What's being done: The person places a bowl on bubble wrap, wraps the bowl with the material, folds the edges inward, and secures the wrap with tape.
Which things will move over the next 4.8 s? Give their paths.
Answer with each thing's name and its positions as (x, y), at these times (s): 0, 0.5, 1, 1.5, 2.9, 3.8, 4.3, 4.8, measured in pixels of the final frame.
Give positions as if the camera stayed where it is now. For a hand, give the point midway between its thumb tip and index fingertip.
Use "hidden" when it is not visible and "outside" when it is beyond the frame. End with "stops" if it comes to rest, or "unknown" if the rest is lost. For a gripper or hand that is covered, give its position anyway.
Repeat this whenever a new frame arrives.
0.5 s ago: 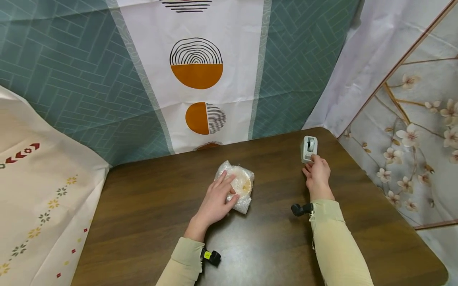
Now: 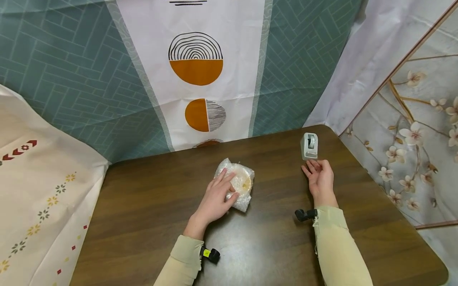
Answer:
strip of clear tape: (312, 158) (313, 163) (313, 164) (316, 160) (314, 167) (270, 171) (243, 178) (238, 182)
left hand: (233, 195) (234, 196) (234, 196) (233, 196) (234, 195) (234, 196) (234, 184) (233, 186)
right hand: (314, 160) (311, 167) (312, 174) (316, 166) (319, 175) (279, 174) (253, 179) (244, 183)

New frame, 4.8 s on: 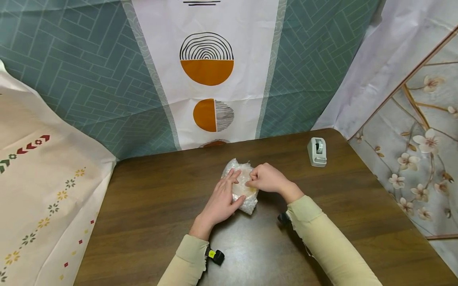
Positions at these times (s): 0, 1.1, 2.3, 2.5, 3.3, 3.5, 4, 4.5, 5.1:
right hand: (251, 185) (247, 185) (251, 185) (252, 183) (261, 181) (260, 182) (260, 180) (260, 186) (256, 182)

